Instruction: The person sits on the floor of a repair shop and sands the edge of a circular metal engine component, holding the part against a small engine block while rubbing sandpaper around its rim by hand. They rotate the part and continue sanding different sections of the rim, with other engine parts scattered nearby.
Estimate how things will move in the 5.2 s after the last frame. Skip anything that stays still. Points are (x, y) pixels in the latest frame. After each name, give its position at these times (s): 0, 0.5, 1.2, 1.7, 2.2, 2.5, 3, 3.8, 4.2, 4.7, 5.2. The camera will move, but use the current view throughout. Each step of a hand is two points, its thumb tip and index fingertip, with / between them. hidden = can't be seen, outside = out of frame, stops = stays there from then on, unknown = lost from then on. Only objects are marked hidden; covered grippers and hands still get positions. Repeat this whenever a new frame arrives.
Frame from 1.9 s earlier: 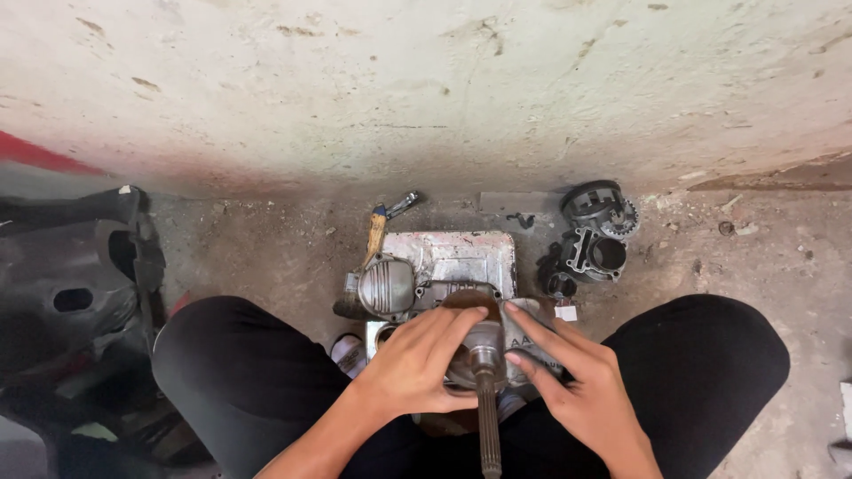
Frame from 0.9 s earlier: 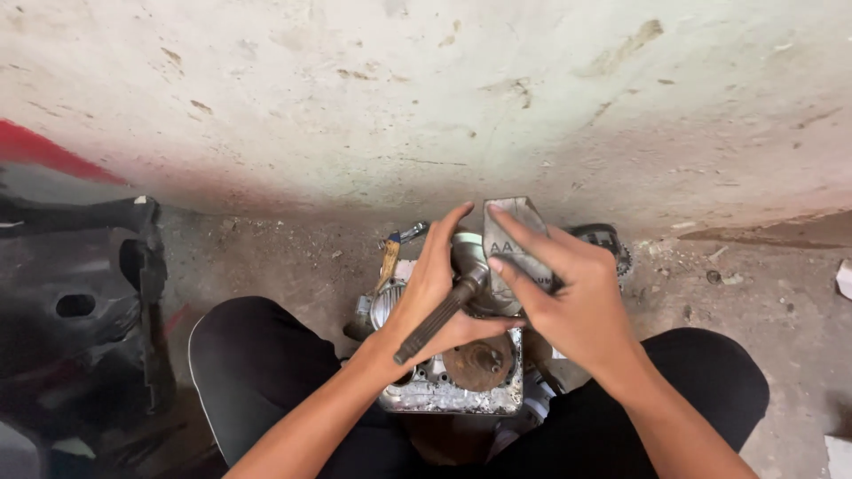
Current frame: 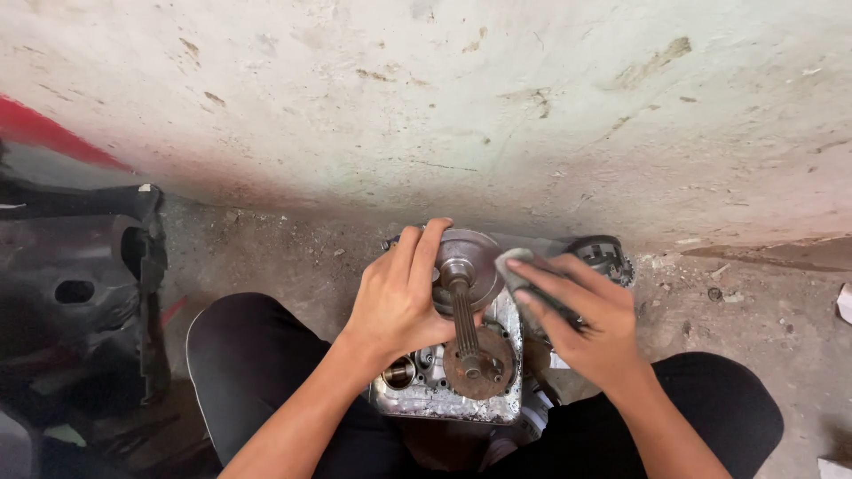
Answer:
metal crankshaft with splined shaft: (458, 281) (467, 292) (466, 290) (467, 291) (469, 295) (468, 293) (465, 288) (467, 290) (472, 297) (475, 300) (485, 307)
folded sandpaper sheet: (530, 283) (501, 291) (527, 288) (541, 280) (528, 303) (527, 305) (524, 300) (521, 293) (524, 302) (528, 303) (537, 312)
left hand: (482, 312)/(442, 220) (467, 326)/(453, 232) (469, 313)/(451, 230) (480, 316)/(451, 230) (473, 320)/(458, 238) (466, 321)/(456, 236) (470, 309)/(451, 226) (469, 309)/(451, 228) (478, 325)/(464, 239) (478, 336)/(474, 241) (492, 341)/(483, 248)
right hand: (520, 293)/(517, 258) (493, 323)/(492, 267) (503, 297)/(526, 266) (544, 276)/(541, 240) (497, 298)/(502, 274) (497, 295)/(500, 273) (495, 293)/(498, 270) (491, 285)/(496, 268) (495, 290)/(496, 270) (498, 295)/(494, 273) (514, 311)/(504, 288)

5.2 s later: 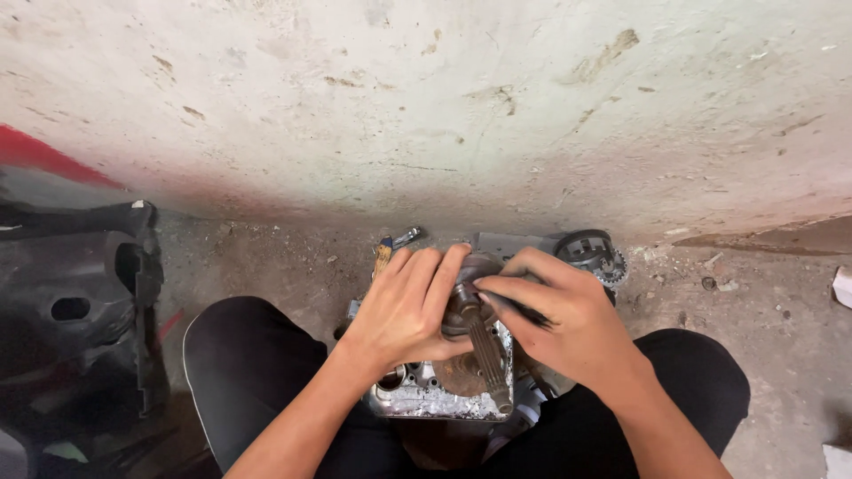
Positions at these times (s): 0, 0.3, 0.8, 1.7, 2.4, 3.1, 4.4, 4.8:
metal crankshaft with splined shaft: (467, 302) (466, 298) (466, 297) (457, 287) (451, 283) (445, 297) (420, 316) (442, 316)
folded sandpaper sheet: (516, 305) (518, 303) (514, 303) (513, 294) (512, 294) (515, 303) (500, 334) (543, 327)
left hand: (476, 335)/(461, 244) (477, 334)/(459, 241) (483, 337)/(460, 244) (471, 316)/(443, 228) (466, 311)/(438, 224) (452, 325)/(428, 237) (442, 370)/(399, 215) (442, 369)/(420, 220)
right hand: (494, 305)/(483, 282) (494, 301)/(486, 278) (492, 306)/(480, 280) (487, 290)/(483, 270) (483, 287)/(477, 264) (484, 302)/(478, 281) (455, 319)/(432, 278) (508, 320)/(501, 288)

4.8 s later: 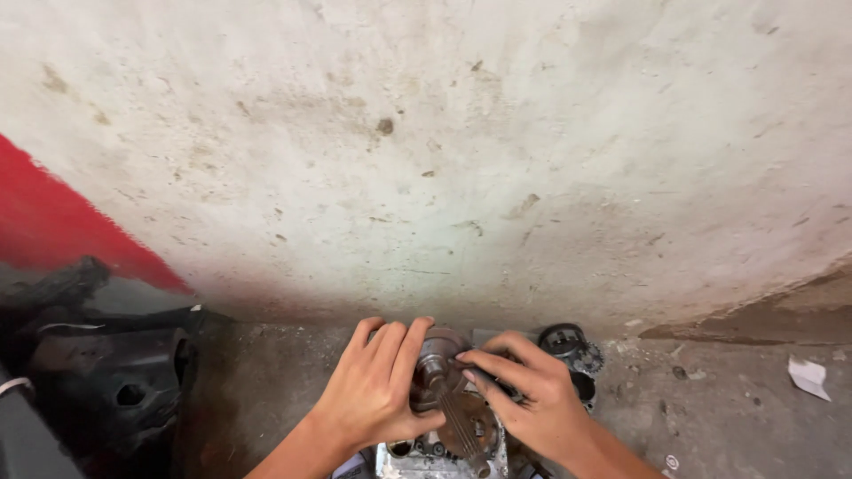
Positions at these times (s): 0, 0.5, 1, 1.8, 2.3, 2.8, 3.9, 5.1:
metal crankshaft with splined shaft: (435, 373) (474, 389) (465, 375) (476, 394) (469, 374) (470, 381) (458, 359) (468, 372)
folded sandpaper sheet: (490, 378) (515, 382) (514, 383) (513, 376) (516, 378) (518, 372) (513, 375) (507, 366)
left hand: (436, 411)/(423, 319) (470, 426)/(474, 334) (464, 407)/(460, 320) (467, 418)/(479, 338) (469, 395)/(463, 315) (474, 393)/(465, 322) (461, 394)/(453, 305) (469, 396)/(459, 316)
right hand: (472, 376)/(466, 356) (490, 373)/(486, 353) (491, 375)/(485, 356) (498, 390)/(482, 366) (499, 372)/(494, 350) (498, 383)/(487, 358) (490, 369)/(485, 347) (489, 365)/(479, 343)

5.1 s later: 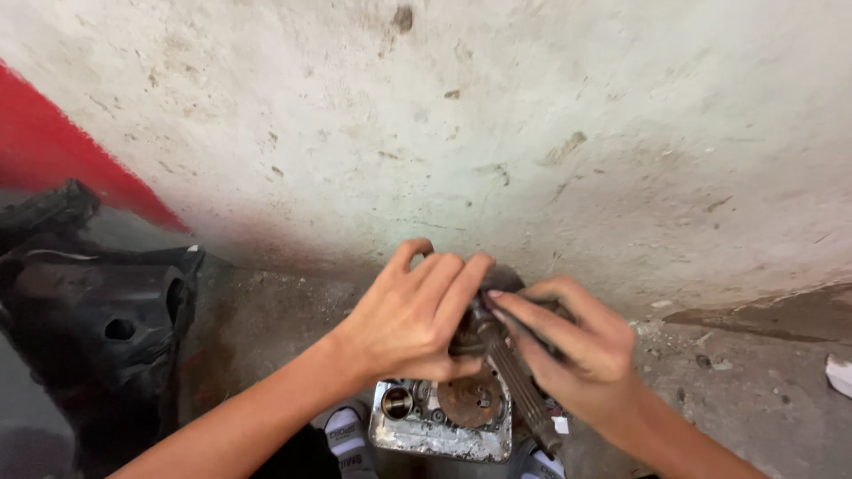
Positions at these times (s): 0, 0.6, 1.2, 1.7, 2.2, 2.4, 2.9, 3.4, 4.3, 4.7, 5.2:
metal crankshaft with splined shaft: (485, 325) (478, 332) (477, 323) (490, 340) (478, 317) (482, 322) (474, 311) (480, 324) (471, 308) (476, 309) (476, 313)
left hand: (483, 354)/(480, 257) (469, 363)/(476, 265) (476, 356)/(475, 256) (479, 371)/(491, 271) (470, 356)/(473, 252) (469, 350)/(482, 257) (467, 344)/(467, 245) (470, 357)/(483, 261) (479, 341)/(465, 240) (486, 350)/(475, 243) (474, 344)/(476, 243)

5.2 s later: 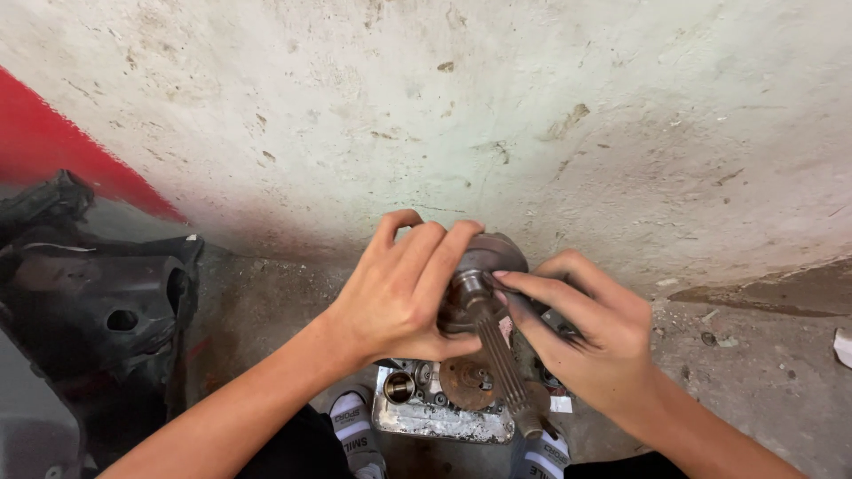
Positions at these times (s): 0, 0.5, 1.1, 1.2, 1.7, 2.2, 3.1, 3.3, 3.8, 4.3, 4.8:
metal crankshaft with splined shaft: (477, 295) (477, 309) (479, 313) (478, 310) (483, 317) (473, 306) (487, 319) (485, 321) (484, 317) (492, 322) (486, 308)
folded sandpaper sheet: (539, 309) (554, 294) (549, 287) (548, 287) (538, 308) (538, 293) (539, 288) (532, 291) (534, 285) (541, 286) (546, 288)
left hand: (475, 327)/(474, 223) (496, 356)/(479, 243) (472, 351)/(485, 243) (476, 348)/(481, 239) (480, 347)/(487, 246) (479, 340)/(477, 234) (471, 352)/(492, 249) (472, 351)/(488, 245) (473, 347)/(489, 248) (474, 348)/(496, 247) (477, 350)/(490, 240)
right hand: (510, 296)/(509, 270) (531, 285)/(539, 257) (528, 282)/(529, 255) (526, 284)/(530, 254) (505, 310)/(498, 280) (519, 315)/(493, 281) (536, 305)/(502, 283) (537, 317)/(496, 287) (534, 302)/(502, 283) stops

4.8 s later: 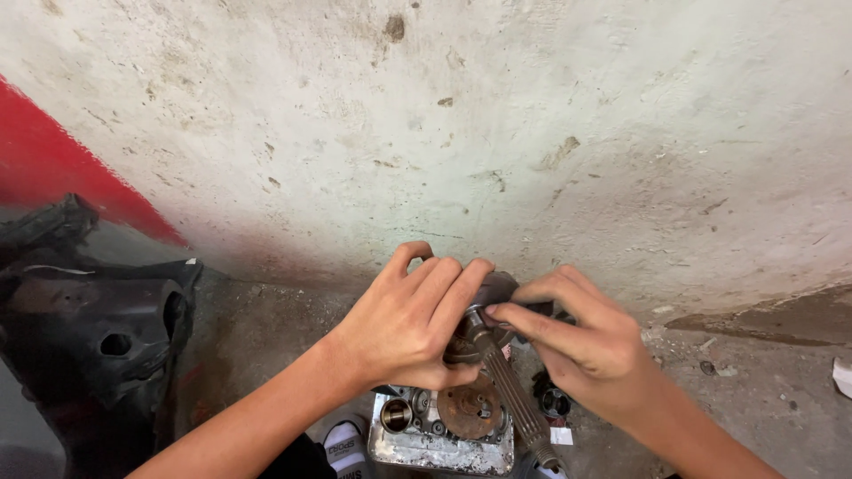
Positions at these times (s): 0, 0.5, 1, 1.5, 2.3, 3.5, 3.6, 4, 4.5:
metal crankshaft with splined shaft: (479, 329) (484, 340) (478, 333) (479, 336) (468, 320) (460, 305) (463, 303) (467, 311) (461, 320)
folded sandpaper sheet: (535, 310) (535, 314) (530, 310) (536, 317) (531, 314) (515, 315) (517, 314) (529, 324) (526, 327)
left hand: (471, 370)/(482, 264) (476, 376)/(488, 268) (467, 366)/(480, 266) (470, 370)/(483, 272) (461, 361)/(466, 259) (480, 351)/(459, 242) (482, 351)/(463, 242) (472, 362)/(474, 246) (457, 366)/(466, 254)
right hand: (526, 328)/(497, 306) (517, 330)/(491, 306) (522, 334)/(492, 308) (528, 339)/(497, 312) (520, 331)/(494, 308) (511, 293)/(515, 282) (512, 293)/(519, 280) (514, 304)/(527, 292) (516, 310)/(531, 298)

